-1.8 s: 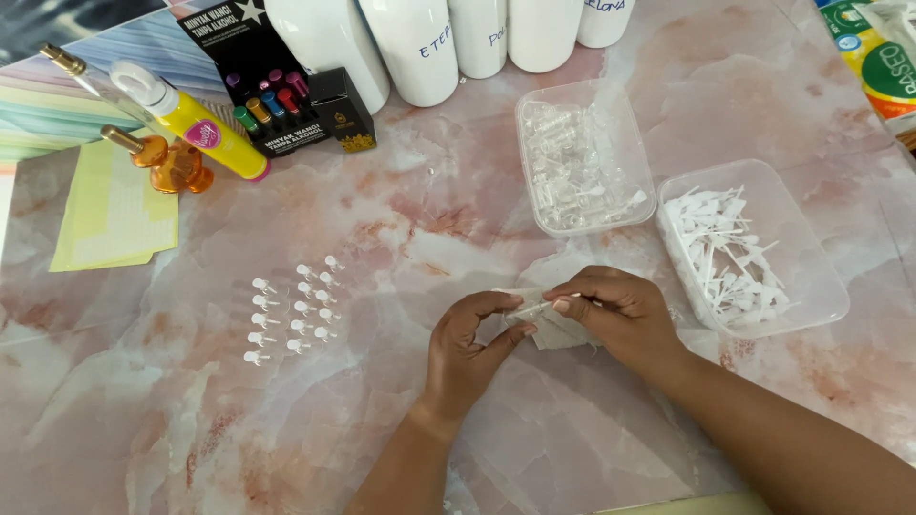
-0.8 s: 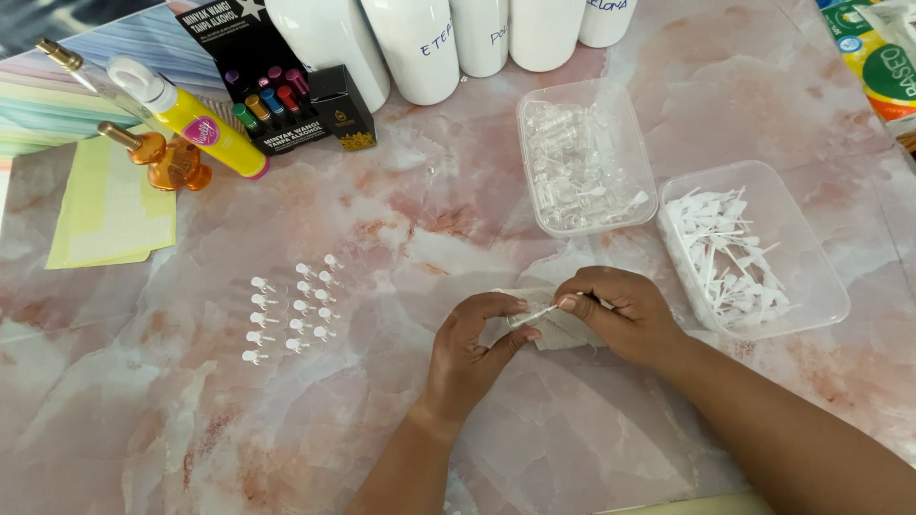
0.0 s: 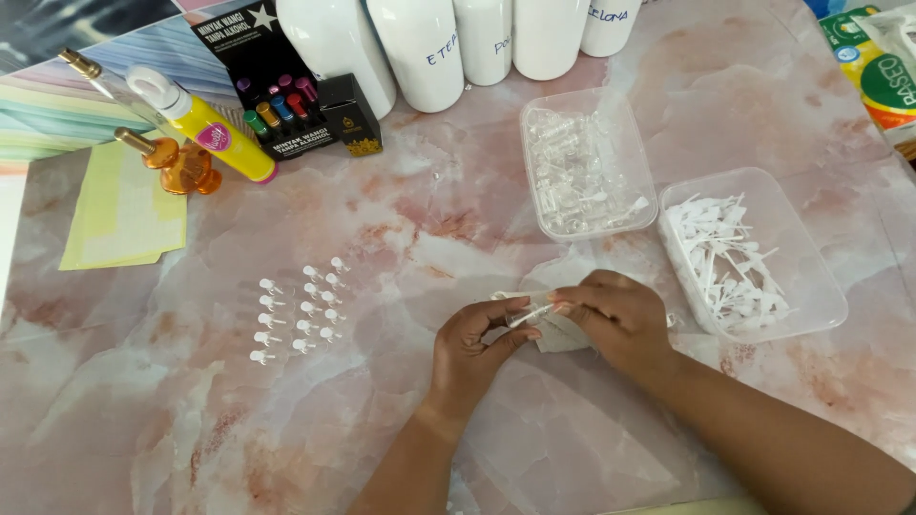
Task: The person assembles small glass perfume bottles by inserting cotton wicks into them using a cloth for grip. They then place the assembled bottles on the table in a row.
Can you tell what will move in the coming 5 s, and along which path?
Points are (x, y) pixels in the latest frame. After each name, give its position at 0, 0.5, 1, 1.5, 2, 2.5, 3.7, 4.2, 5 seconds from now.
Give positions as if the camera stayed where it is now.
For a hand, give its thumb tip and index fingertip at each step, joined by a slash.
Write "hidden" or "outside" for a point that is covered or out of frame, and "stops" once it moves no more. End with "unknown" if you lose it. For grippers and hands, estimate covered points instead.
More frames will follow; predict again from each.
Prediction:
left hand: (537, 330)/(528, 301) (530, 321)/(519, 292) (528, 321)/(519, 292) (533, 331)/(520, 308) (527, 321)/(517, 296) (526, 319)/(513, 295) (528, 319)/(512, 293) (530, 327)/(509, 298) (528, 332)/(521, 313)
right hand: (562, 300)/(554, 292) (557, 291)/(549, 307) (566, 287)/(554, 296) (569, 311)/(564, 302) (578, 274)/(563, 301) (577, 276)/(562, 295) (566, 289)/(557, 303) (586, 279)/(567, 291) (572, 288)/(565, 310)

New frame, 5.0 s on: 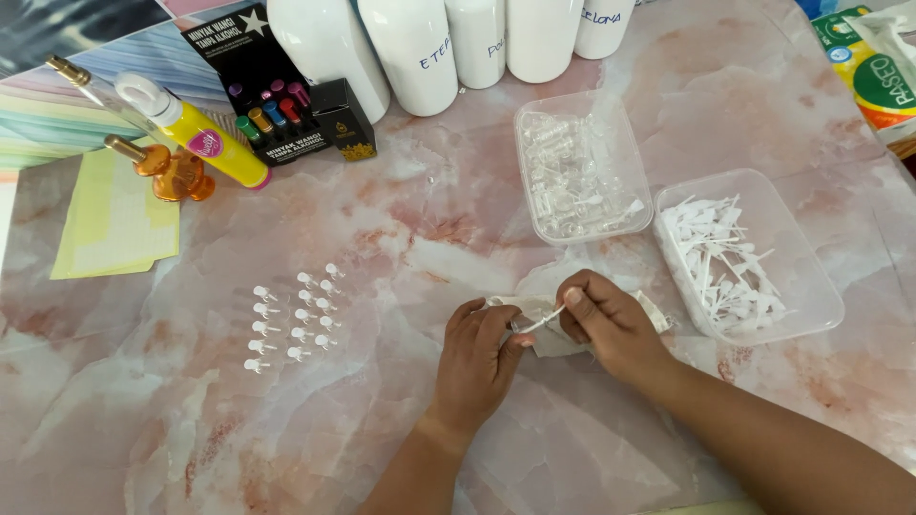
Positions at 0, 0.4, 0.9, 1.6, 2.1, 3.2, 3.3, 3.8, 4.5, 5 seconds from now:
white cotton swab: (550, 316) (551, 312) (542, 301) (542, 304) (542, 323) (540, 328) (539, 323) (540, 317) (541, 312) (557, 297)
left hand: (525, 338)/(519, 318) (518, 332)/(533, 359) (523, 321)/(518, 291) (532, 324)/(524, 295) (506, 326)/(518, 317) (495, 315)/(523, 339) (495, 311)/(525, 343) (496, 308)/(530, 335) (497, 312)/(532, 339) (526, 320)/(516, 294)
right hand: (569, 292)/(562, 315) (563, 295)/(546, 312) (559, 285)/(548, 296) (561, 284)/(557, 307) (562, 307)/(547, 305) (553, 317)/(541, 316) (555, 316)/(549, 308) (555, 305)/(545, 310) (562, 304)/(554, 299) (576, 265)/(562, 282)

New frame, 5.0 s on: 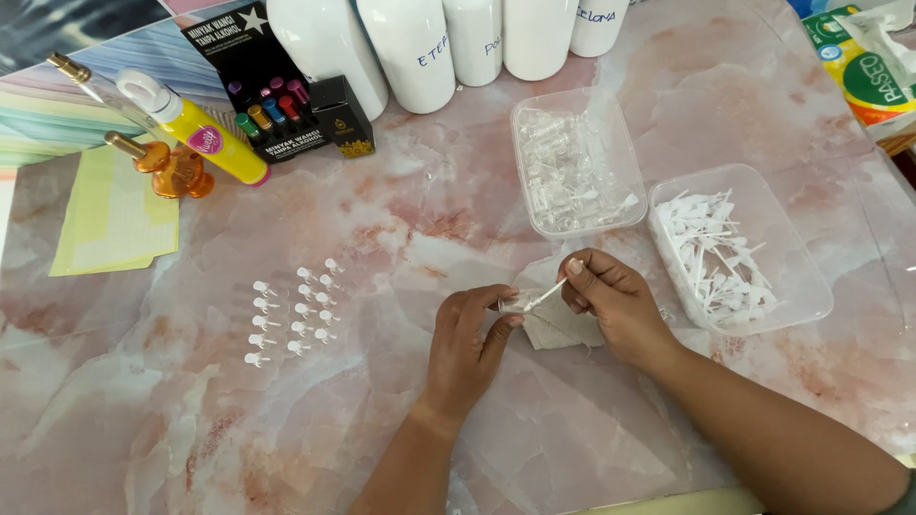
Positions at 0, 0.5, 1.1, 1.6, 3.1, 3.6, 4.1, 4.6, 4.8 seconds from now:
white cotton swab: (551, 290) (549, 313) (534, 307) (538, 303) (541, 303) (532, 305) (529, 297) stops
left hand: (520, 313)/(510, 288) (521, 316)/(510, 296) (514, 311)/(502, 300) (513, 309)/(505, 302) (521, 310)/(513, 288) (514, 314)/(503, 295) (514, 311)/(509, 286) (502, 295)/(509, 273) (506, 301)/(509, 280)
right hand: (569, 259)/(556, 275) (558, 312)/(551, 311) (548, 307)/(540, 297) (547, 293)/(538, 292) (555, 295)/(541, 289) (539, 301)/(539, 296) (542, 289)/(535, 289) (540, 308)/(520, 290) (542, 304)/(521, 296)

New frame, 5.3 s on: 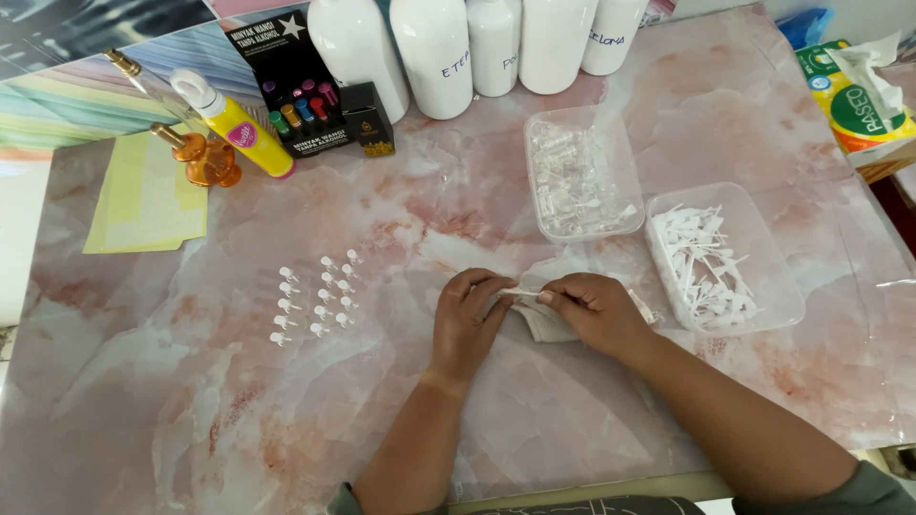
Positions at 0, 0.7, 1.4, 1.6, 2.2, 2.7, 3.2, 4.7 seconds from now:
white cotton swab: (534, 293) (542, 292) (547, 278) (563, 271) (547, 282) (550, 288) (553, 280) (550, 296)
right hand: (544, 290)/(537, 297) (547, 285)/(537, 284) (571, 254)/(559, 268) (583, 249)/(569, 264) (567, 266)/(564, 271) (563, 271)/(557, 280) (574, 258)/(564, 271) (563, 275)/(555, 285)

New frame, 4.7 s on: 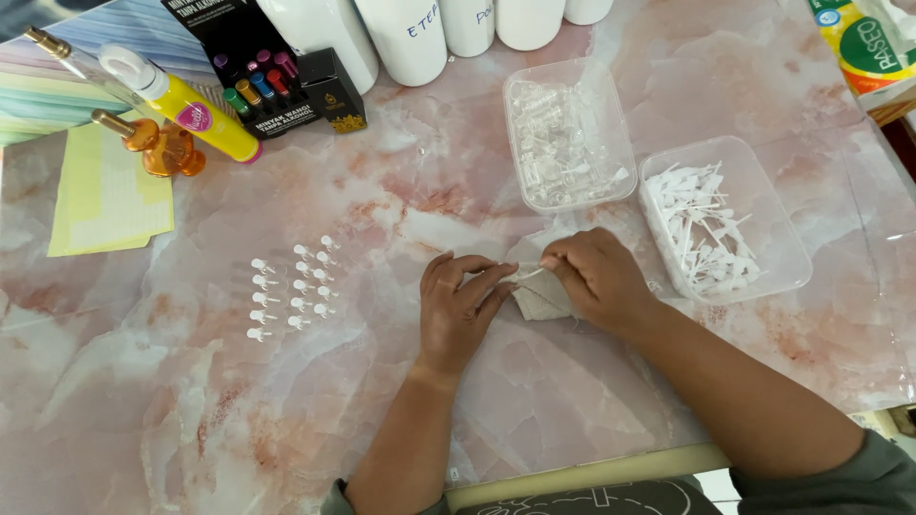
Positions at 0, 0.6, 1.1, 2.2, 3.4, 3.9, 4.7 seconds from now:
small clear glass vial: (510, 278) (485, 270) (479, 268) (506, 279) stops
white cotton swab: (537, 272) (518, 269) (515, 277) (540, 265) (530, 287) (532, 261) (541, 274)
left hand: (512, 280)/(513, 263) (491, 266)/(489, 258) (488, 271)/(480, 253) (516, 286)/(507, 263) (509, 276)/(502, 261) (510, 274)/(500, 257) (518, 281)/(506, 259)
right hand: (550, 248)/(542, 260) (532, 272)/(522, 273) (535, 288)/(520, 281) (540, 260)/(531, 256) (538, 293)/(527, 287) (547, 252)/(536, 247) (546, 270)/(533, 256)

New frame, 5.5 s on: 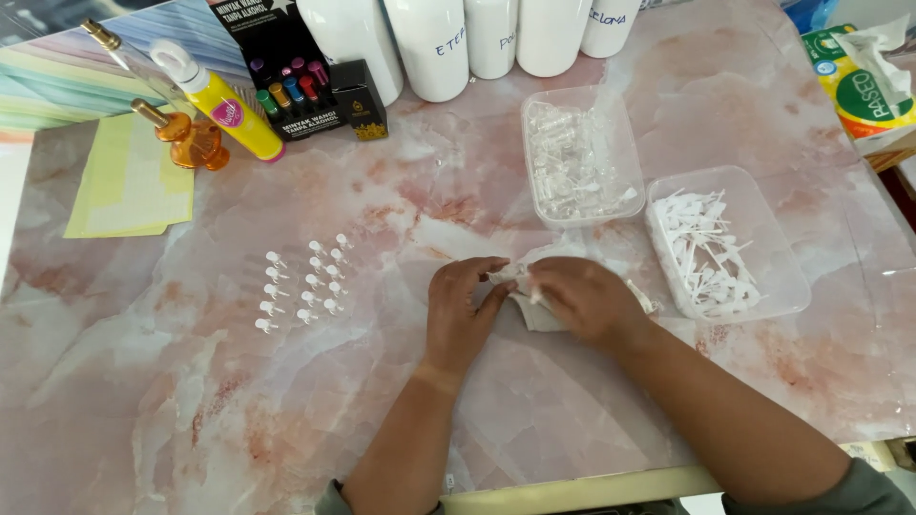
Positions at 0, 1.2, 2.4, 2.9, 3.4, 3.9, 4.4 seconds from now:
small clear glass vial: (505, 275) (504, 274) (484, 268) (481, 267) (508, 285) (509, 283) (521, 301)
white cotton swab: (532, 289) (555, 259) (532, 262) stops
left hand: (511, 280)/(506, 261) (517, 280)/(507, 257) (490, 279)/(480, 259) (488, 277)/(474, 263) (529, 304)/(506, 282) (525, 296)/(504, 280) (533, 316)/(523, 294)
right hand: (541, 287)/(527, 276) (550, 265)/(558, 251) (540, 267)/(532, 259) (533, 319)/(534, 284) (531, 292)/(530, 277) (542, 286)/(532, 278) (542, 298)/(536, 283)

